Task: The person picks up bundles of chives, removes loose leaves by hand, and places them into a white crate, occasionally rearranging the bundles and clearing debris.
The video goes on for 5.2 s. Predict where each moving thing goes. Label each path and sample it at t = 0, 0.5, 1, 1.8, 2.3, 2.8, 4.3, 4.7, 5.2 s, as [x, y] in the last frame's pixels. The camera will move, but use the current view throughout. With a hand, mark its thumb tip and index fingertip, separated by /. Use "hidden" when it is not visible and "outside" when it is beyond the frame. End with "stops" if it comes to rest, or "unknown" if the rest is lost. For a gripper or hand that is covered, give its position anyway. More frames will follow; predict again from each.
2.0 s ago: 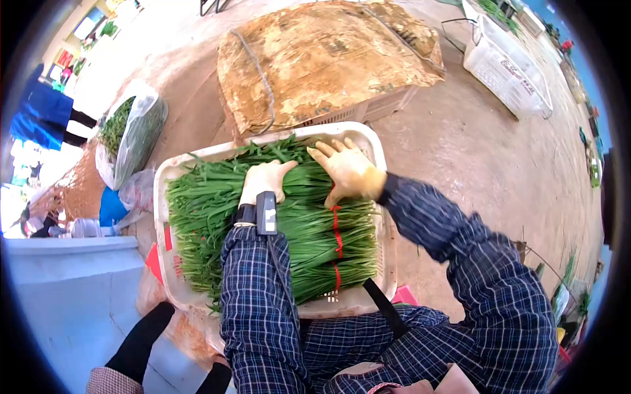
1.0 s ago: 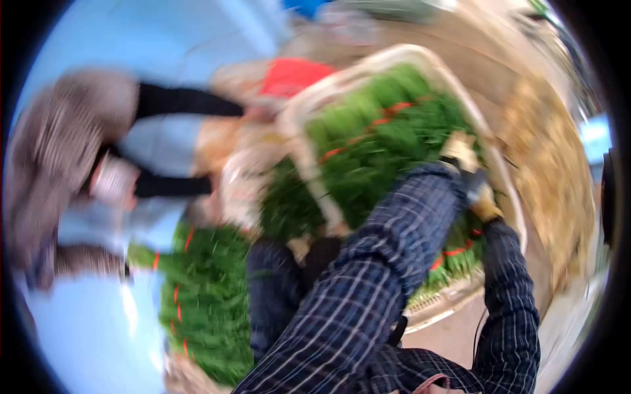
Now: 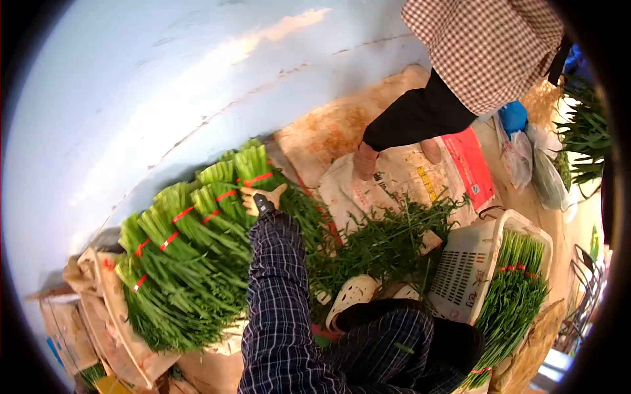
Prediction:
chive bundle with red band: [273, 202] [260, 234] [265, 359] [244, 258] [284, 259] stops
chive bundle with red band: [168, 305] [168, 305] [168, 305] [168, 305] [168, 305] [155, 305] outside outside outside
left hand: [283, 186]/[239, 186] [233, 233]/[232, 213] [142, 319]/[211, 265] [237, 262]/[199, 239] [176, 261]/[148, 265] [146, 303]/[137, 294] [172, 388]/[221, 319] [183, 387]/[231, 327] outside/[276, 317]
right hand: [499, 359]/[515, 346] [501, 334]/[530, 305] outside/[344, 360] [385, 331]/[396, 287] [412, 334]/[415, 296] [410, 354]/[419, 318] outside outside [499, 349]/[492, 341]

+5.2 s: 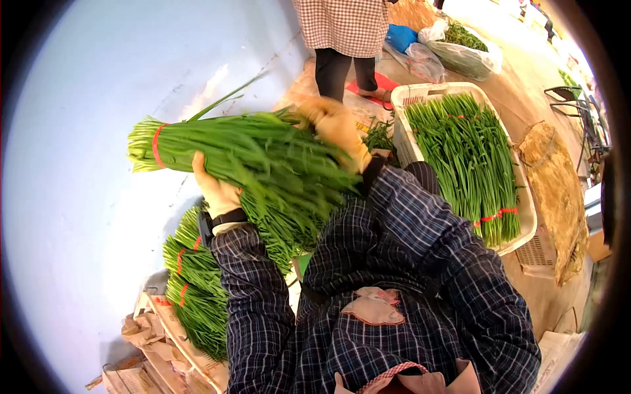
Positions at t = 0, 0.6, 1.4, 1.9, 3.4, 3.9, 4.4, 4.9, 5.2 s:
chive bundle with red band: [242, 155] [232, 125] [272, 115] [244, 124] [199, 161] [200, 153] [204, 163] [220, 148] [229, 158]
left hand: [195, 150]/[207, 132] [198, 143]/[171, 126] [208, 119]/[224, 109] [201, 124]/[215, 118] [187, 149]/[171, 156] [197, 142]/[175, 149] [189, 145]/[172, 149] [176, 169]/[193, 140] [205, 154]/[206, 147]
right hand: [307, 106]/[301, 108] [308, 165]/[315, 159] [349, 130]/[360, 118] [300, 102]/[303, 97] [273, 115]/[269, 103] [224, 115]/[237, 121] [279, 130]/[282, 83] [261, 142]/[242, 118] [288, 143]/[281, 130]

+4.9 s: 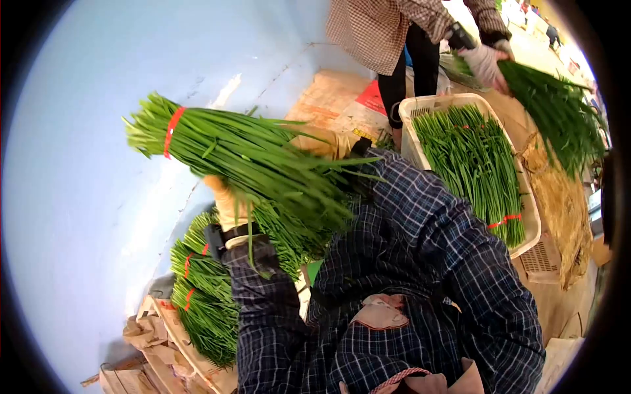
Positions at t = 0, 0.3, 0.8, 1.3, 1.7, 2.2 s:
chive bundle with red band: [246, 158] [252, 166] [224, 166] [229, 172] [244, 176] [246, 172]
left hand: [202, 175]/[216, 148] [228, 162]/[227, 155] [224, 157]/[197, 159] [221, 161]/[199, 167] [217, 164]/[202, 165] [221, 169]/[208, 170]
right hand: [284, 153]/[265, 130] [307, 154]/[298, 141] [266, 197]/[280, 190] [298, 169]/[310, 162] [309, 145]/[307, 154] [327, 128]/[316, 133]

